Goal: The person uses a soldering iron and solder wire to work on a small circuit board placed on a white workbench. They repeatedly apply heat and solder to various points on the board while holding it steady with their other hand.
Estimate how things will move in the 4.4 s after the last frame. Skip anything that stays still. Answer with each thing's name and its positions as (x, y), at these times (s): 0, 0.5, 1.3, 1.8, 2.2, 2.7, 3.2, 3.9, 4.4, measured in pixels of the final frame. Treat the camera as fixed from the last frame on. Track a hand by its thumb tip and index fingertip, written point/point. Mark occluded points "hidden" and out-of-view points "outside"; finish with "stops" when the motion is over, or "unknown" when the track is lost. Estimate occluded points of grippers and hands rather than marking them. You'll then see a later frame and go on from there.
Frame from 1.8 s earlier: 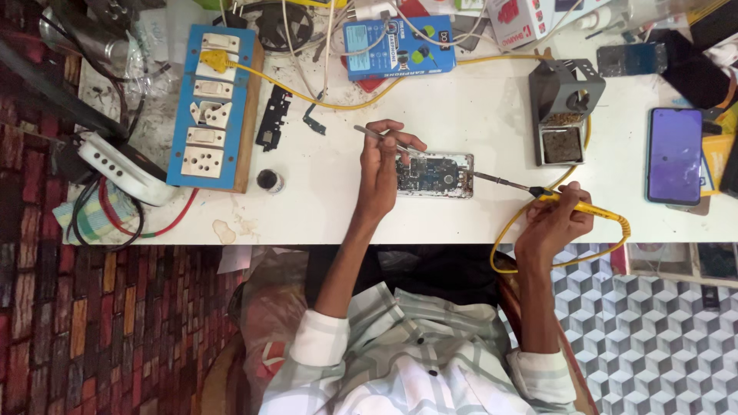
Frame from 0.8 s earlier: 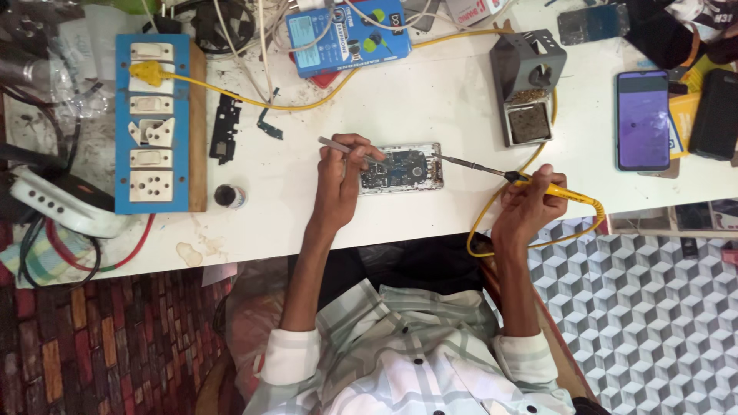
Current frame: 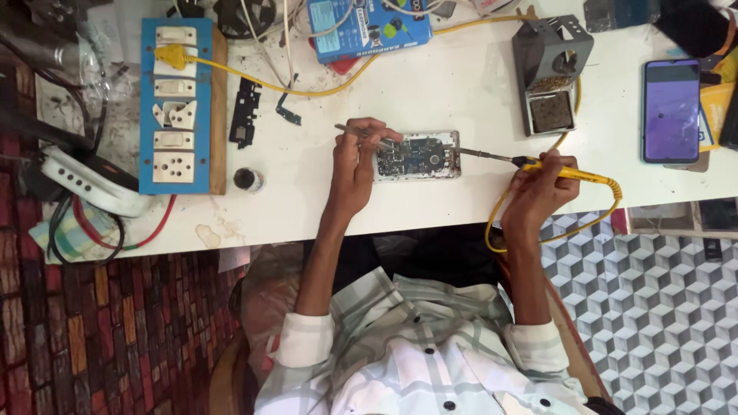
yellow soldering iron: (537, 166) (522, 166) (513, 164) (513, 162) (514, 160) (509, 160) (506, 159) (509, 158) (512, 163)
left hand: (374, 131)/(384, 127) (376, 137)/(388, 135) (378, 139)/(384, 143) (377, 137)/(386, 145) (378, 139)/(389, 142) (376, 139)/(388, 143) (378, 140)/(386, 147) (377, 137)/(389, 141) (384, 137)/(395, 142)
right hand: (557, 152)/(546, 165) (539, 150)/(533, 163) (529, 151)/(523, 162) (527, 148)/(523, 160) (526, 149)/(520, 158) (520, 146)/(517, 155) (514, 148)/(512, 155) (519, 148)/(518, 156) (518, 150)/(520, 158)

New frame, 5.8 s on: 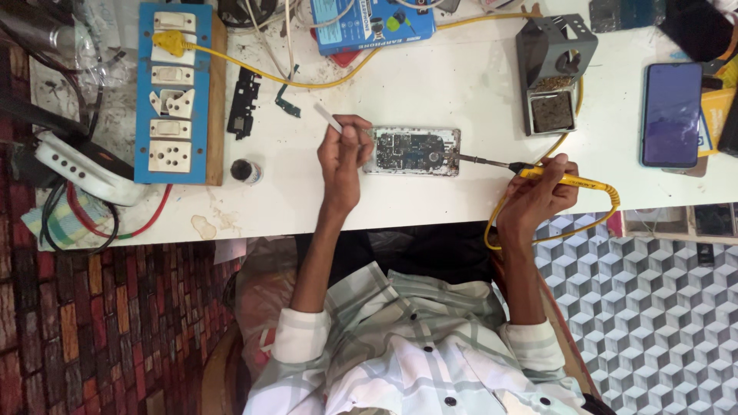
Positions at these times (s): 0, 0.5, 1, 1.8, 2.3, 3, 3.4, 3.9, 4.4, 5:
yellow soldering iron: (535, 172) (533, 169) (531, 163) (519, 160) (515, 158) (499, 161) (500, 152) (523, 155) (513, 152) (510, 151)
metal tweezers: (336, 126) hidden hidden (370, 115) (375, 126) (380, 122) (359, 113) (375, 118) (371, 124) (375, 126)
left hand: (352, 125)/(369, 123) (393, 182)/(374, 120) (403, 176)/(371, 111) (372, 114)/(383, 106) (386, 127)/(391, 129) (387, 120)/(401, 118) (366, 107)/(382, 103) (383, 116)/(394, 120) (378, 124)/(389, 128) (380, 128)/(390, 133)
right hand: (563, 160)/(541, 172) (559, 151)/(540, 166) (555, 147)/(541, 162) (533, 146)/(526, 157) (526, 143)/(523, 155) (487, 145)/(494, 159) (484, 137)/(489, 148) (537, 142)/(528, 150) (523, 140)/(518, 146) (523, 139)/(520, 143)

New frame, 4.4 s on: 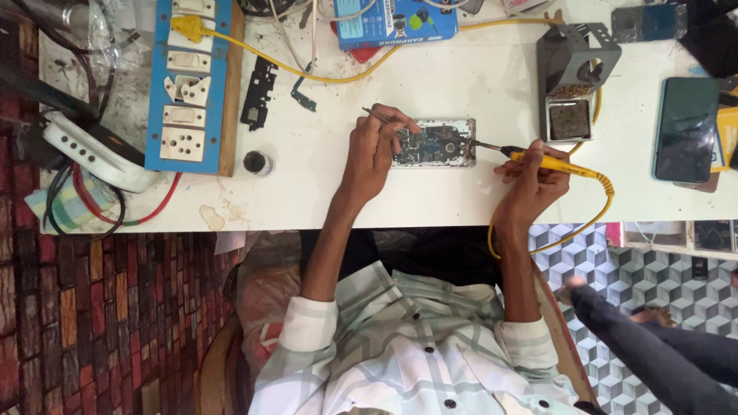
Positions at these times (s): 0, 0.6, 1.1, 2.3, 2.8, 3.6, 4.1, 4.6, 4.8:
left hand: (394, 120)/(405, 125) (397, 124)/(406, 130) (393, 123)/(404, 129) (403, 131)/(413, 133) stops

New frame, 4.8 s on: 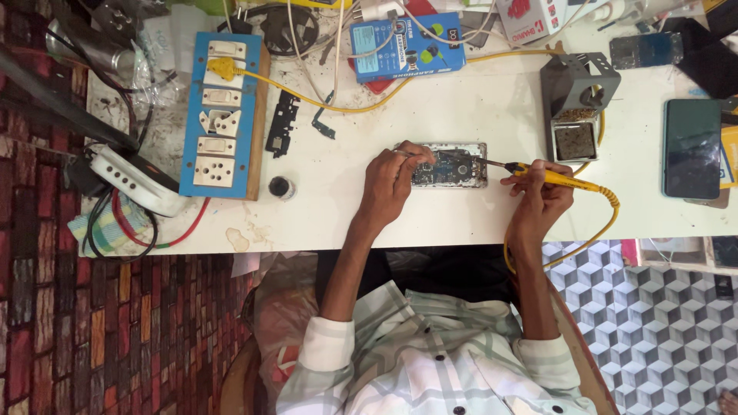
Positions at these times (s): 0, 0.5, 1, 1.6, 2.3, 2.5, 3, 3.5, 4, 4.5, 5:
yellow soldering iron: (530, 172) (533, 177) (532, 172) (533, 175) (535, 176) (532, 176) (532, 175) (548, 178) (546, 173) (545, 174) (549, 167)
right hand: (538, 164)/(537, 166) (542, 164)/(540, 170) (539, 162)/(538, 165) (541, 165)/(537, 171) (545, 166)/(541, 172) (541, 165)/(538, 170) (541, 164)/(536, 170) (564, 166)/(551, 175) (565, 161)/(550, 174) (562, 163)/(555, 167) (562, 154)/(558, 159)

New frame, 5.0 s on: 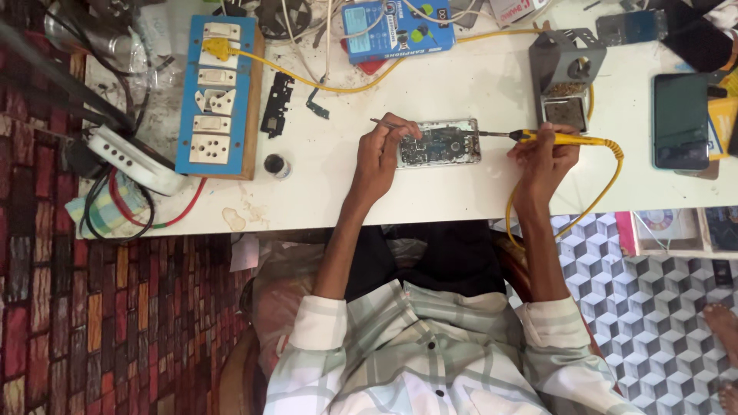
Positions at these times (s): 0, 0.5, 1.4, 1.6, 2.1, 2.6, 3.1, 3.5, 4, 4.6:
yellow soldering iron: (535, 137) (535, 136) (529, 161) (521, 159) (510, 156) stops
right hand: (547, 122)/(544, 128) (551, 126)/(550, 133) (538, 145)/(534, 157) (530, 143)/(527, 153) (512, 141)/(510, 148) stops

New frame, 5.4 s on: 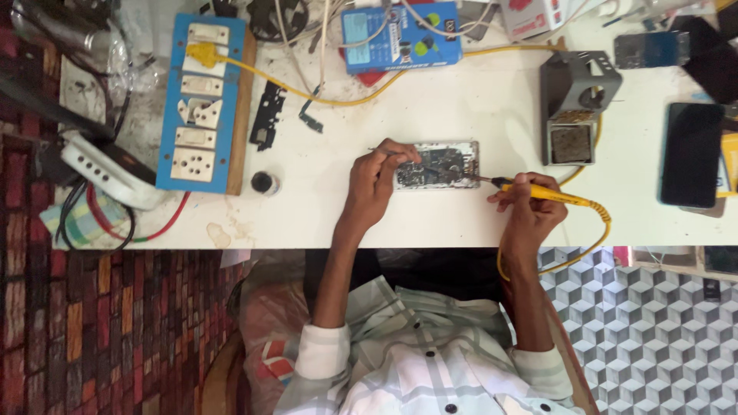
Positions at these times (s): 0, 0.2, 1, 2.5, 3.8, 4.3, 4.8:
yellow soldering iron: (518, 187) (536, 194) (522, 205) (506, 189) (504, 195) (505, 197) (504, 201)
right hand: (521, 172)/(518, 177) (548, 187)/(535, 187) (533, 193)/(524, 196) (506, 178)/(506, 183) (505, 182)/(505, 189) stops

